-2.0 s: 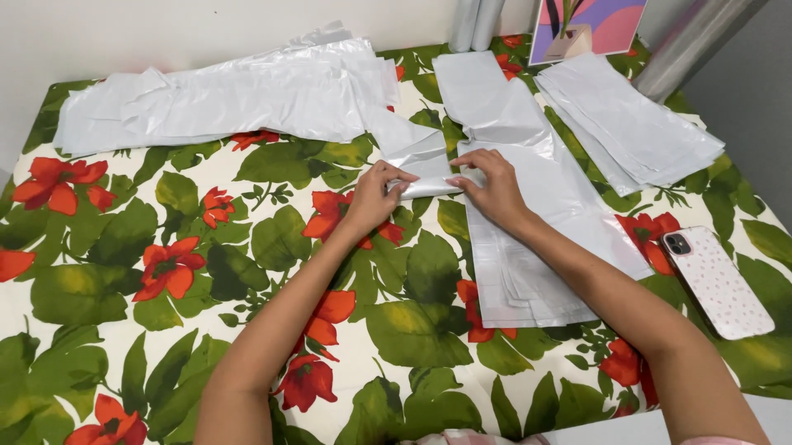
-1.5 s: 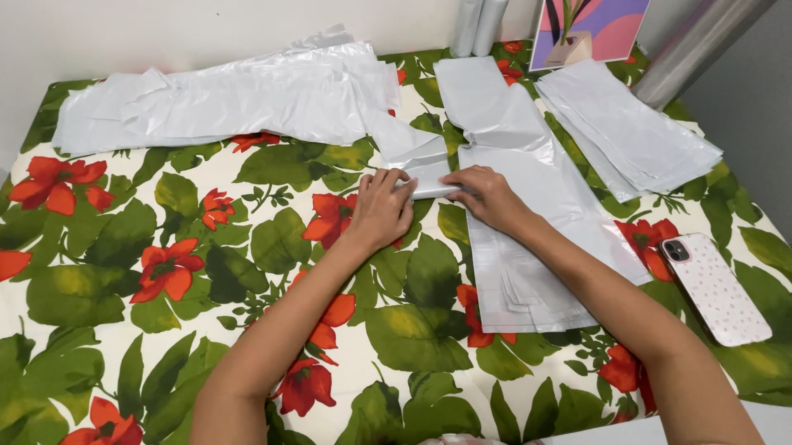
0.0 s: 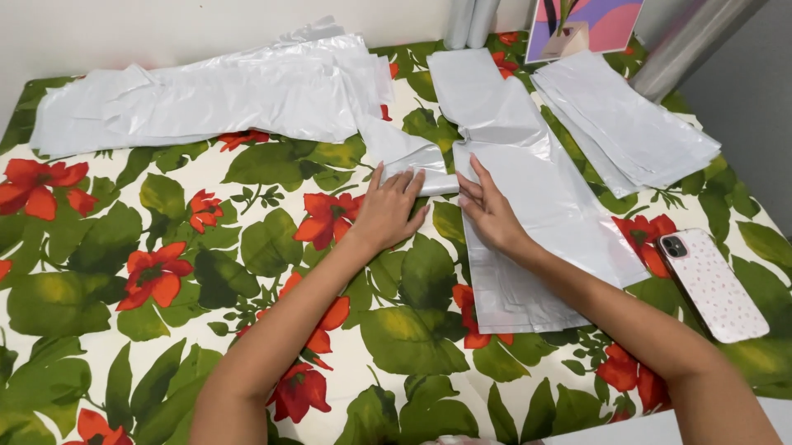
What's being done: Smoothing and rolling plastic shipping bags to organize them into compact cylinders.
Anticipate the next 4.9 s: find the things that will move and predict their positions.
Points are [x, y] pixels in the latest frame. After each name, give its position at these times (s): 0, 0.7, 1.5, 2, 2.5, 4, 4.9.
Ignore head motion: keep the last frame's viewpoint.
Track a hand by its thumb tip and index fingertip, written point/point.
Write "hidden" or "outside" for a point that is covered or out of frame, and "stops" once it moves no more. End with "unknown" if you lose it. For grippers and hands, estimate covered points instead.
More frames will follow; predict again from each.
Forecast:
white plastic bag roll: [427, 180] [421, 180] [409, 183] [425, 180] [421, 178] [422, 176] [411, 181]
left hand: [426, 208]/[421, 172] [422, 197]/[420, 167] [394, 204]/[401, 179] [406, 180]/[415, 173] [390, 181]/[409, 160] [421, 183]/[428, 179] [368, 192]/[396, 169]
right hand: [464, 201]/[473, 156] [449, 214]/[448, 158] [444, 203]/[428, 184] [441, 207]/[440, 160] [432, 210]/[440, 156] [421, 126]/[416, 120] [436, 196]/[426, 181]

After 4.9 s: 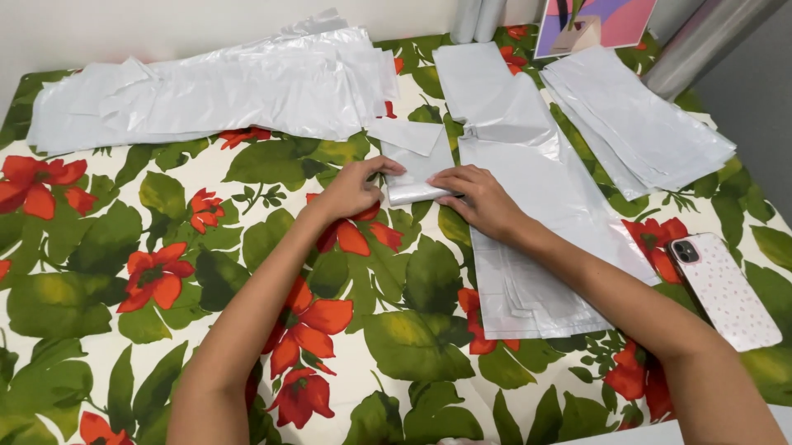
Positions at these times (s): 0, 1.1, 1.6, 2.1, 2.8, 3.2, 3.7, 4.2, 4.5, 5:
white plastic bag roll: [416, 184] [428, 187] [428, 183] [428, 180] [433, 184] [429, 180] [425, 172] [430, 175] [428, 172] [426, 170]
left hand: [372, 194]/[400, 171] [414, 196]/[411, 180] [406, 178]/[405, 172] [418, 197]/[431, 187] [416, 195]/[427, 183] [416, 189]/[418, 177] [404, 170]/[404, 168] [417, 193]/[425, 178] [414, 188]/[419, 170] [409, 176]/[408, 166]
right hand: [441, 200]/[431, 184] [447, 192]/[450, 153] [447, 183]/[451, 154] [450, 161]/[434, 128] [449, 196]/[444, 179] [448, 190]/[449, 157] [445, 176]/[448, 147] [445, 171]/[448, 145] [443, 184]/[440, 166] [449, 172]/[449, 153]

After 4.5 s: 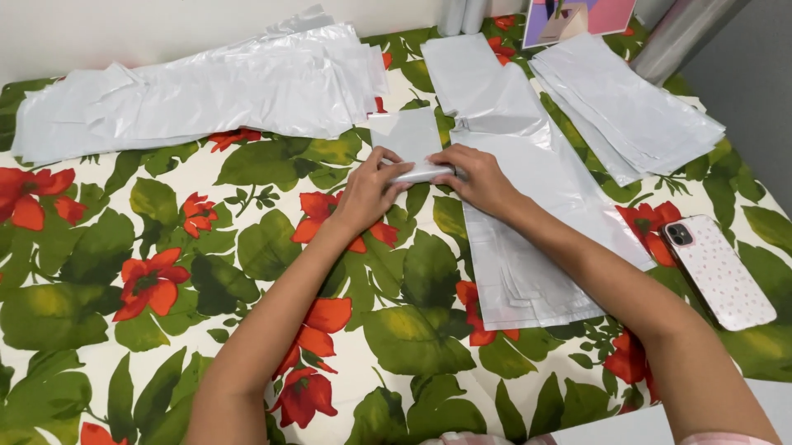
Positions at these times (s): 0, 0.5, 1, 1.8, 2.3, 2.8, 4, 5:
white plastic bag roll: [418, 168] [417, 167] [407, 165] [415, 163] [415, 159] [420, 155] [430, 154] [428, 163]
left hand: [406, 185]/[410, 167] [400, 173]/[399, 163] [398, 164]/[385, 154] [394, 175]/[397, 155] [394, 157]/[386, 155] [402, 151]/[401, 142] [427, 165]/[428, 152] [432, 162]/[422, 153]
right hand: [434, 180]/[431, 162] [439, 167]/[440, 148] [426, 181]/[422, 168] [436, 172]/[431, 156] [433, 160]/[435, 150] [428, 168]/[428, 140] [387, 133]/[387, 127] [434, 156]/[430, 143]

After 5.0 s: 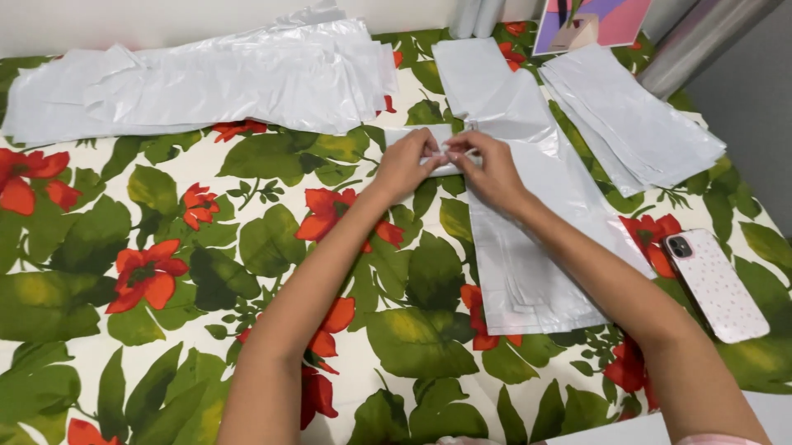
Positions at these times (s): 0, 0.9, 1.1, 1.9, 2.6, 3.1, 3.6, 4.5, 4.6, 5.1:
white plastic bag roll: [439, 163] [425, 164] [428, 162] [426, 160] [428, 164] [428, 159] [430, 157] [439, 150] [441, 145] [452, 137]
left hand: [442, 163]/[432, 152] [412, 182]/[417, 163] [412, 178]/[416, 161] [405, 160]/[403, 151] [416, 174]/[427, 162] [415, 169]/[416, 157] [408, 154]/[406, 153] [426, 158]/[430, 141] [428, 157]/[431, 139] [442, 130]/[455, 121]
right hand: [446, 156]/[443, 143] [448, 175]/[441, 166] [443, 173]/[443, 163] [449, 166]/[445, 153] [445, 170]/[439, 164] [449, 168]/[444, 159] [451, 152]/[454, 144] [451, 139]/[457, 135] [459, 126]/[463, 120] [461, 122]/[462, 134]

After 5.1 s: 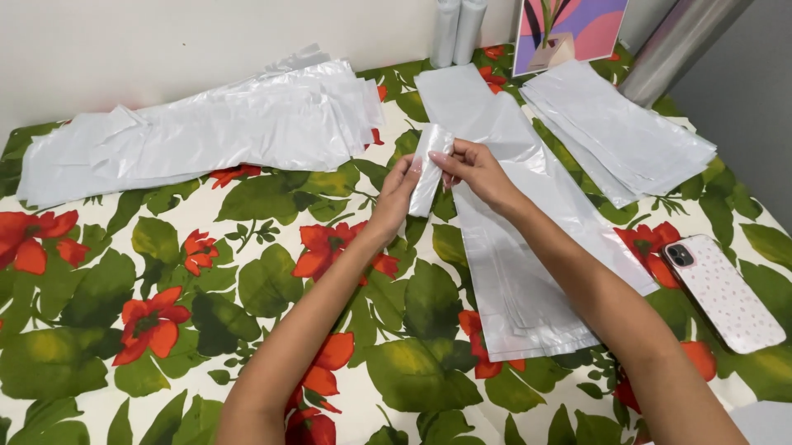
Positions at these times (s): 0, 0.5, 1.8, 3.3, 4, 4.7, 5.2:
white plastic bag roll: [428, 171] [424, 174] [436, 180] [439, 192] [443, 182] [426, 192] [412, 191]
left hand: [417, 165]/[430, 154] [437, 174]/[431, 162] [453, 183]/[441, 182] [459, 192]/[454, 189] [455, 192]/[447, 210] [415, 174]/[421, 206] [404, 202]/[402, 188]
right hand: [433, 156]/[437, 167] [443, 153]/[444, 164] [454, 167]/[449, 133] [441, 166]/[436, 159] [444, 170]/[446, 164] [440, 201]/[424, 175] [419, 201]/[417, 183]

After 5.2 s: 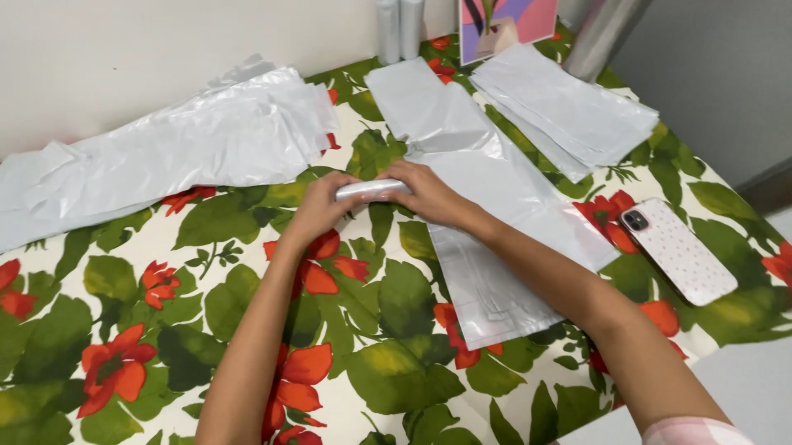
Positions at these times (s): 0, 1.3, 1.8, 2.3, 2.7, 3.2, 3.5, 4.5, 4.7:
white plastic bag roll: [372, 190] [373, 239] stops
left hand: [367, 202]/[364, 189] [465, 282]/[462, 240] [495, 303]/[501, 261] [496, 303]/[503, 260] unknown
right hand: [381, 199]/[376, 181] [531, 173]/[519, 168] [566, 166]/[565, 138] [556, 178]/[545, 153] [551, 185]/[544, 146] [514, 204]/[514, 184] [522, 201]/[525, 179] [536, 215]/[546, 215] [555, 154]/[550, 153]

